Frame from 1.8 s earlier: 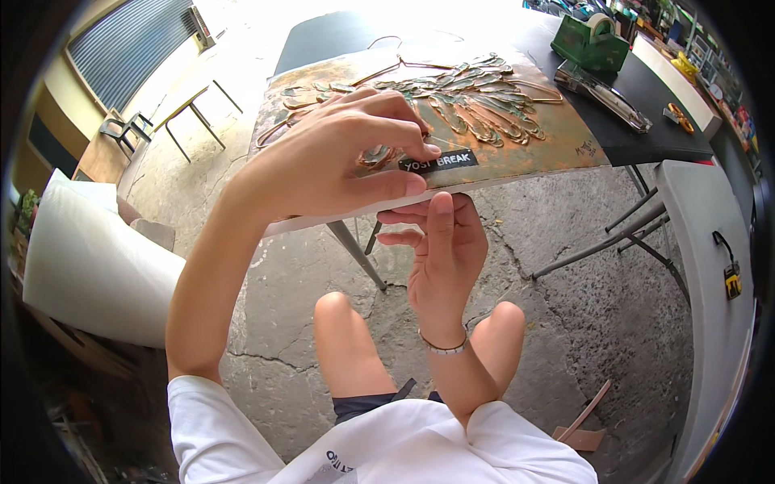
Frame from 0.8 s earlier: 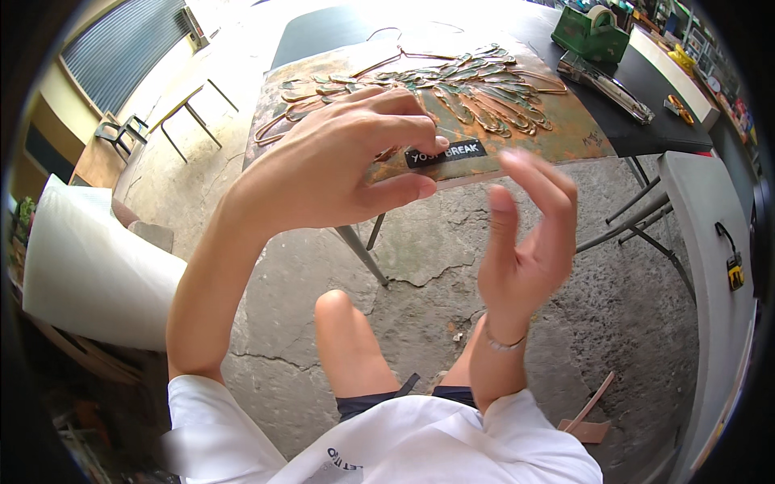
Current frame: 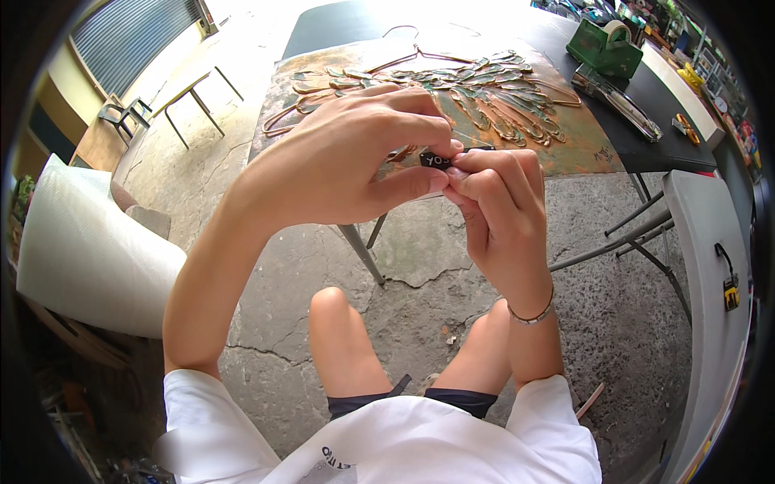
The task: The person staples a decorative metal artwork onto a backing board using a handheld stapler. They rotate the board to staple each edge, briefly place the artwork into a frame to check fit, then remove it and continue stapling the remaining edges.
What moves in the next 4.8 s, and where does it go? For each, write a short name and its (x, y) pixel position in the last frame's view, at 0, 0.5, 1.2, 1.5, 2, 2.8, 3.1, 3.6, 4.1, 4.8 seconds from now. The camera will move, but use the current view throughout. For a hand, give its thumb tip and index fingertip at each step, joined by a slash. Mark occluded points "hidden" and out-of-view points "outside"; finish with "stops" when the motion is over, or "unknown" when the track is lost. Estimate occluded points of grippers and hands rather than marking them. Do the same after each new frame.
silver metal staple gun: (616, 103) (616, 103) (616, 103) (616, 103) (616, 103) (616, 103) (616, 103) (619, 97) (639, 109) (683, 240)
left hand: (433, 181)/(441, 157) (425, 172)/(448, 153) (416, 171)/(445, 149) (426, 190)/(452, 151) (423, 192)/(450, 152) (435, 191)/(422, 170) (431, 189)/(422, 175) (427, 190)/(429, 184) (421, 182)/(424, 184) (418, 189)/(421, 184)
right hand: (443, 189)/(456, 185) (439, 197)/(449, 183) (435, 189)/(440, 211) (433, 190)/(448, 200) (445, 195)/(450, 180) (443, 200)/(471, 196) (612, 125)/(633, 111) (618, 102)/(625, 98) (638, 87)/(660, 108) (665, 236)/(649, 218)

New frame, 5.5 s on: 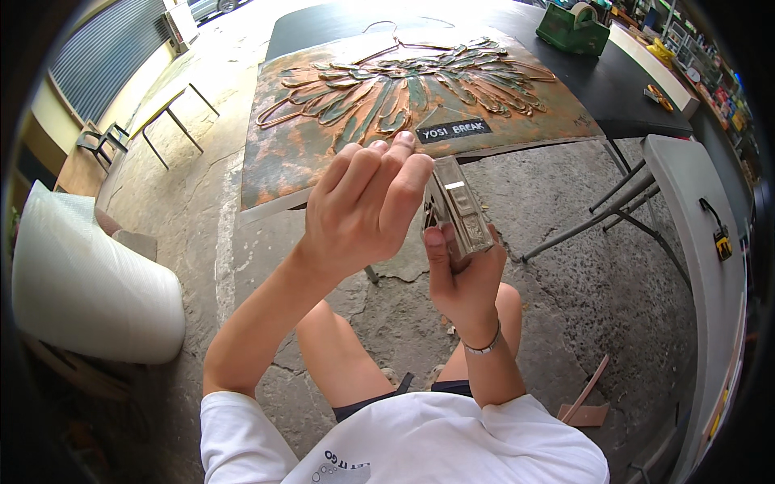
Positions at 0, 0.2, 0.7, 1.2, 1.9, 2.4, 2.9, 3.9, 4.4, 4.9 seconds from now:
copper and green artwork on backing board: (407, 85) (406, 83) (405, 84) (402, 84) (408, 131) (408, 131) (413, 131) outside (302, 6) (315, 30)
silver metal staple gun: (457, 208) (458, 209) (456, 208) (457, 210) (508, 244) (635, 289) (630, 73) (571, 76) (569, 68) (555, 37)
left hand: (414, 169)/(418, 154) (414, 169)/(419, 154) (411, 161)/(419, 155) (410, 164)/(410, 172) (259, 127)/(230, 123) (309, 273)/(326, 287) (405, 188)/(400, 196) outside outside/(212, 9) (189, 32)/(205, 51)
right hand: (419, 235)/(441, 238) (420, 236)/(441, 236) (421, 238)/(440, 239) (422, 226)/(436, 235) (488, 266)/(500, 274) (626, 289)/(604, 310) (625, 120)/(635, 134) (571, 135)/(578, 117) (569, 127)/(574, 110) (562, 88)/(563, 76)

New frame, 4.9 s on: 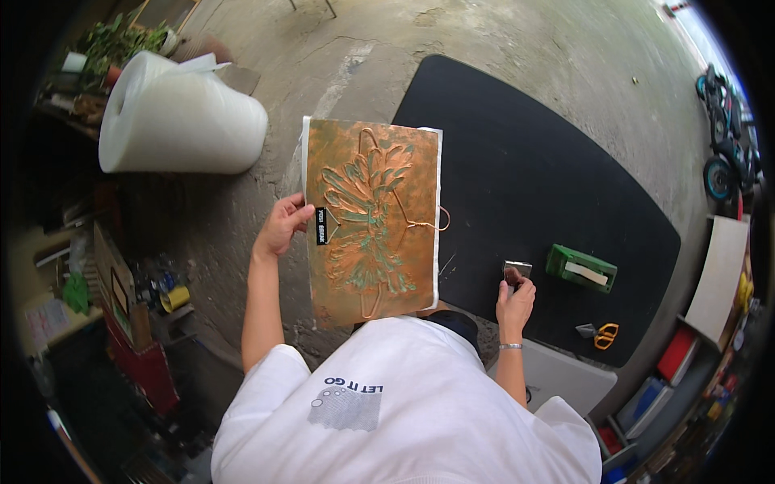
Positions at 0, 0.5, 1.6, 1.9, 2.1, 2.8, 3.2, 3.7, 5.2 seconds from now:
copper and green artwork on backing board: (373, 221) (364, 221) (386, 312) (392, 319) (398, 314) (454, 323) (443, 341) (406, 324) (399, 365)
silver metal staple gun: (516, 276) (511, 308) (511, 308) (511, 308) (511, 308) (511, 308) (513, 290) (524, 279) (456, 432)
left hand: (312, 206)/(321, 202) (316, 194)/(314, 198) (388, 323)/(366, 304) (380, 353)/(355, 333) (369, 367)/(346, 350) (448, 413)/(408, 391) (427, 373)/(394, 375) (387, 351)/(360, 352) (409, 391)/(387, 391)
right hand: (505, 281)/(521, 277) (464, 189)/(459, 172) (477, 347)/(478, 326) (504, 339)/(501, 316) (520, 316)/(515, 293) (567, 302)/(557, 281) (523, 273)/(538, 274) (510, 286)/(519, 288) (406, 468)/(436, 483)

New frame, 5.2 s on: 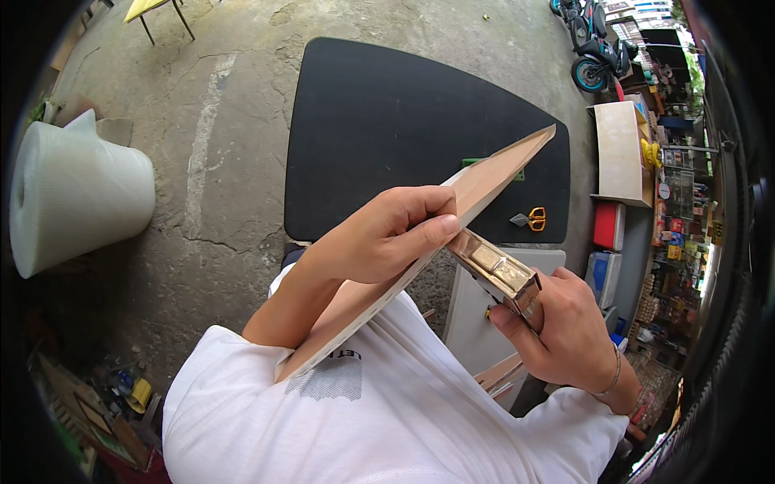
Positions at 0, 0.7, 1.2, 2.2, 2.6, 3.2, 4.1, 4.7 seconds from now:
copper and green artwork on backing board: (418, 252) (406, 273) (397, 293) (391, 302) (441, 261) (438, 236) (442, 234) (440, 256)
silver metal staple gun: (496, 276) (490, 279) (487, 293) (441, 190) (488, 237) hidden hidden hidden
left hand: (459, 221)/(440, 243) (452, 229)/(433, 249) (452, 252)/(432, 270) (429, 254)/(417, 245) (463, 260)/(455, 250) (435, 246)/(434, 220) (437, 214)/(435, 207) (428, 224)/(426, 226)
right hand: (492, 317)/(522, 310) (475, 319)/(511, 324) (471, 331)/(492, 334) (432, 198)/(444, 190) (482, 179)/(482, 146) (458, 211)/(474, 214) (465, 197)/(470, 202) (460, 212)/(471, 219)

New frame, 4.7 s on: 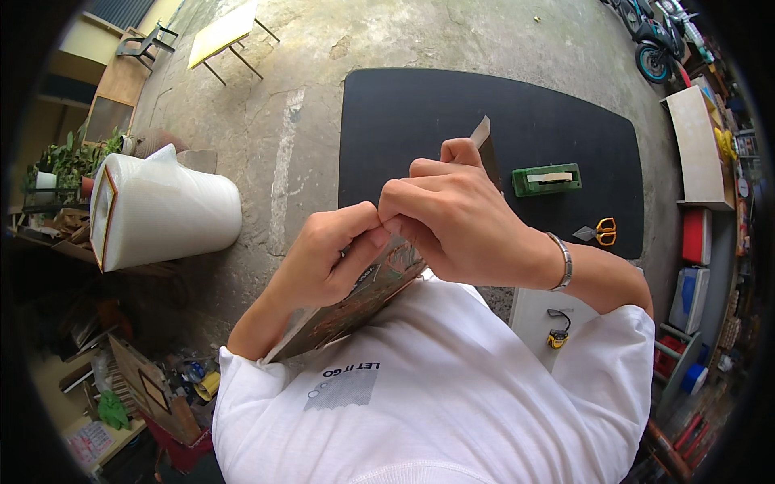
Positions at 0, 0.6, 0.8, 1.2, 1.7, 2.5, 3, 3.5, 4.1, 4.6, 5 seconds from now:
copper and green artwork on backing board: (387, 264) (384, 264) (396, 247) (386, 223) (394, 234) (402, 253) (400, 257) (398, 264) (404, 263) (409, 262) (417, 248)
silver metal staple gun: hidden hidden hidden (489, 212) (489, 209) (517, 259) (487, 259) (485, 261) (492, 261) (506, 254) (497, 211)
left hand: (382, 234)/(381, 236) (383, 251)/(382, 255) (389, 239)/(370, 254) (370, 223)/(356, 243) (395, 229)/(383, 245) (434, 223)/(419, 238) stops
right hand: (406, 220)/(407, 226) (394, 244)/(393, 234) (418, 203)/(430, 184) (484, 241)/(495, 220) (488, 221)/(497, 223) (508, 307)/(528, 290) (477, 306)/(507, 295) (477, 298)/(499, 295) (485, 299)/(498, 291) (498, 289)/(508, 284) (491, 216)/(508, 219)

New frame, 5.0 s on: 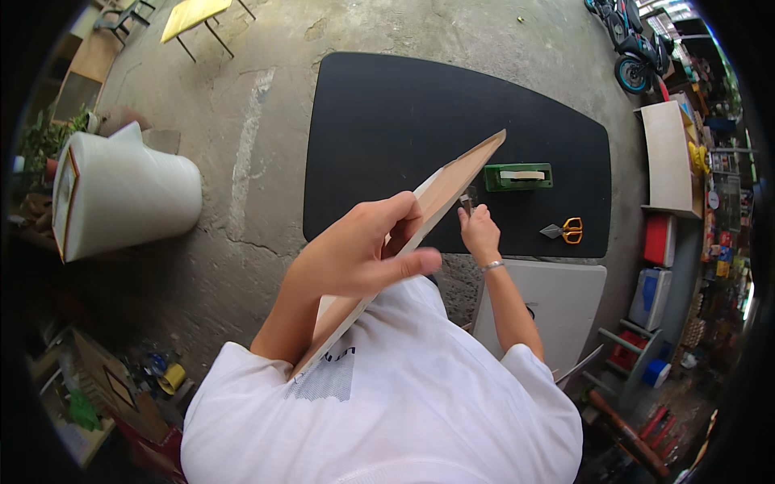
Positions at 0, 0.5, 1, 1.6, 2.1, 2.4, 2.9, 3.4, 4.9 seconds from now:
copper and green artwork on backing board: (400, 244) (410, 234) (354, 245) (342, 222) (343, 200) (353, 192) (389, 202) (377, 193) (389, 175)
silver metal staple gun: (467, 206) (466, 213) (464, 224) (464, 224) (464, 224) (464, 224) (464, 224) (464, 224) (448, 203)
left hand: (431, 258)/(410, 242) (400, 250)/(395, 243) (334, 218)/(327, 193) (334, 195)/(329, 187) (328, 155)/(324, 152) (334, 129)/(329, 135) (381, 159)/(374, 154) (369, 161)/(364, 152) (370, 167)/(360, 182)
right hand: (461, 210)/(477, 214) (446, 201)/(462, 169) (369, 179)/(371, 163) (362, 179)/(363, 169) (361, 156)/(355, 153) (363, 141)/(364, 134) (405, 162)/(409, 153) (389, 154)/(385, 153) (447, 216)/(455, 211)

